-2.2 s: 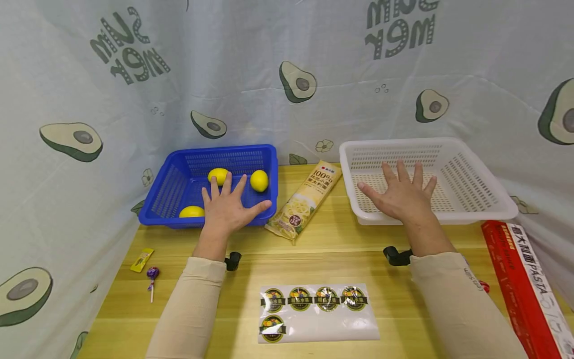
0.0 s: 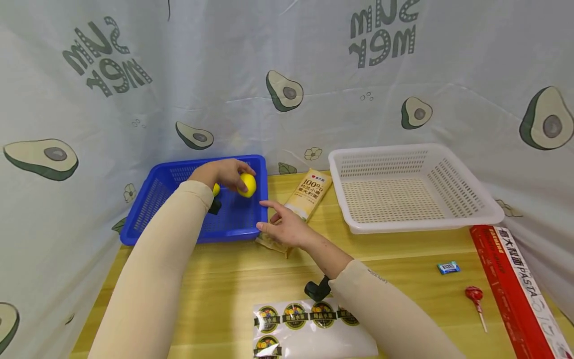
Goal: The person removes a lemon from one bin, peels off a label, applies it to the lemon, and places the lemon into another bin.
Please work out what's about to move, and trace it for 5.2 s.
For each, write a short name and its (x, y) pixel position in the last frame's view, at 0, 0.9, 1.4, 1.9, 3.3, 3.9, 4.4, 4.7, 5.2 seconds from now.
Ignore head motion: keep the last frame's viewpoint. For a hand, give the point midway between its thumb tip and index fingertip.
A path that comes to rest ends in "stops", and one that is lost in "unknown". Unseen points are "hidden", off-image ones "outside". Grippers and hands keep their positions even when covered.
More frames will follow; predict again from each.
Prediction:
yellow lemon: (247, 184) (253, 223) (301, 271) (306, 273) stops
round black and gold sticker: (350, 315) (350, 315) (350, 315) (344, 309) (335, 307) (324, 277) (315, 262) (310, 255) (306, 260)
white sticker backing sheet: (314, 330) (314, 330) (314, 330) (309, 330) (300, 324) stops
left hand: (260, 183) (268, 224) (317, 272) (322, 274) (317, 321) (318, 315) (316, 264) (312, 260) (307, 263)
right hand: (267, 214) (301, 222) (348, 292) (356, 314) (348, 301) (339, 272) (329, 256) (328, 252) (323, 256)

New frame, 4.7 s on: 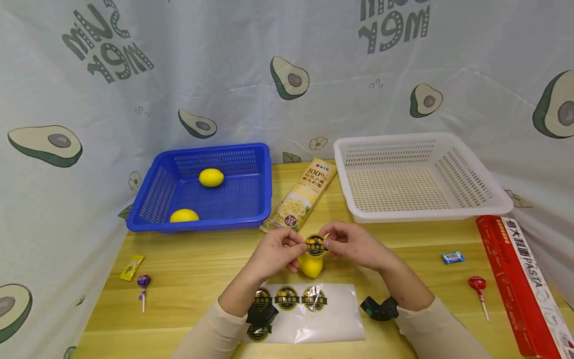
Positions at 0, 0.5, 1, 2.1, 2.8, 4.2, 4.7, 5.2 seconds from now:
yellow lemon: (310, 261) (310, 261) (310, 261) (308, 241) (316, 245) (304, 255) (306, 238) (317, 240)
round black and gold sticker: (315, 245) (311, 250) (309, 254) (308, 246) (315, 247) (304, 259) (310, 239) (320, 239)
left hand: (316, 250) (311, 253) (312, 256) (315, 236) (319, 236) (304, 246) (315, 236) (322, 242)
right hand: (332, 243) (327, 247) (326, 250) (321, 236) (323, 235) (320, 239) (326, 231) (327, 232)

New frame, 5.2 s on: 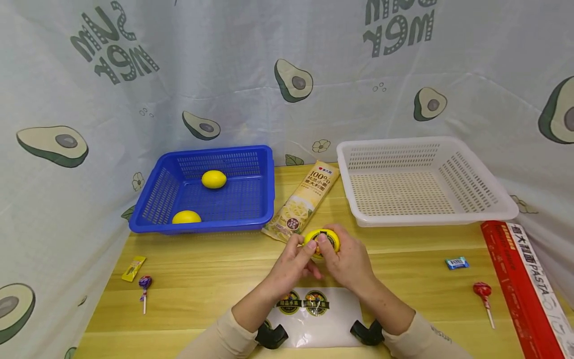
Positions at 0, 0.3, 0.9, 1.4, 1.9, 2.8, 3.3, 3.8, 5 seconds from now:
yellow lemon: (321, 243) (320, 244) (313, 241) (309, 246) (309, 249) (307, 251) (305, 242) (306, 244) (358, 195)
round black and gold sticker: (324, 242) (324, 243) (316, 241) (312, 248) (309, 249) (307, 251) (302, 247) (301, 247) (364, 203)
left hand: (326, 245) (327, 246) (319, 237) (318, 236) (314, 235) (314, 231) (325, 237) (327, 243) (375, 193)
right hand: (331, 236) (338, 234) (332, 233) (326, 239) (321, 243) (325, 242) (343, 235) (415, 218) (429, 211)

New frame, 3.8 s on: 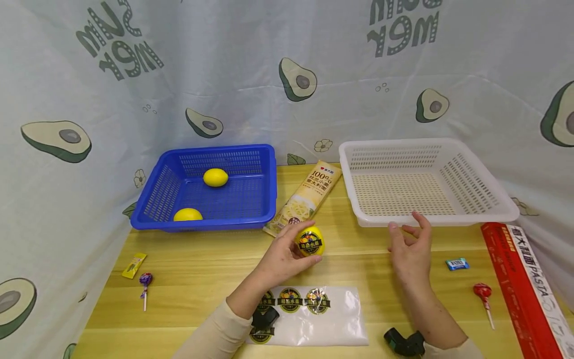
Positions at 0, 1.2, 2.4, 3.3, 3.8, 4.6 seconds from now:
yellow lemon: (309, 241) (364, 194) (391, 192) (380, 204) stops
round black and gold sticker: (309, 242) (361, 194) (387, 189) (375, 197) stops
left hand: (330, 241) (377, 193) (399, 193) (376, 193) (274, 183) (199, 219)
right hand: (417, 218) (431, 211) (431, 213) (431, 215) (332, 229) (282, 210)

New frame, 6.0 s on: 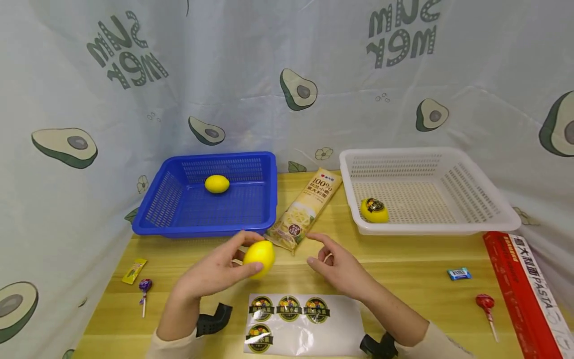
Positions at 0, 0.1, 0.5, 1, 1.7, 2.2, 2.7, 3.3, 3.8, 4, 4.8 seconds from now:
yellow lemon: (259, 258) (276, 265) (313, 272) stops
round black and gold sticker: (316, 310) (316, 310) (316, 310) (316, 312) (316, 314) (317, 315) (317, 316) (317, 322) (318, 283) (316, 273) (314, 263)
white sticker backing sheet: (305, 325) (305, 325) (305, 325) (306, 328) (307, 331) (306, 332) (307, 331) (308, 337) (309, 333) stops
left hand: (274, 253) (293, 259) (330, 264) (332, 265) (332, 266) (330, 266) (315, 294) (311, 322) (317, 314) (321, 297) (316, 268)
right hand: (316, 250) (325, 264) (333, 309) (327, 314) (328, 314) (328, 315) (329, 317) (331, 319) (340, 287) (339, 284) (336, 264)

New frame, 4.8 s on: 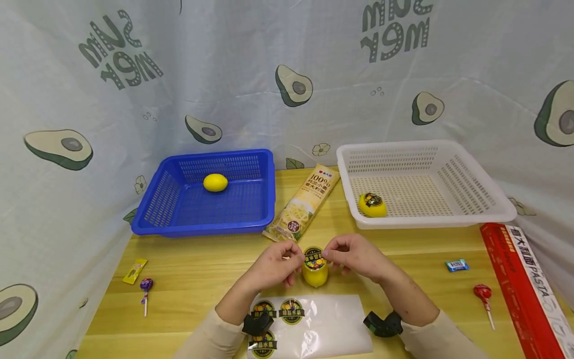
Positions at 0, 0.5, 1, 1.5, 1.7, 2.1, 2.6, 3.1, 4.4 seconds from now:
yellow lemon: (315, 270) (315, 270) (315, 270) (315, 270) (315, 270) (313, 262) (323, 254) (320, 252) (311, 259)
left hand: (315, 263) (317, 268) (316, 268) (316, 268) (316, 269) (323, 258) (332, 252) (330, 251) (320, 243)
right hand: (334, 259) (337, 265) (338, 268) (337, 269) (336, 270) (334, 265) (325, 250) (330, 247) (322, 250)

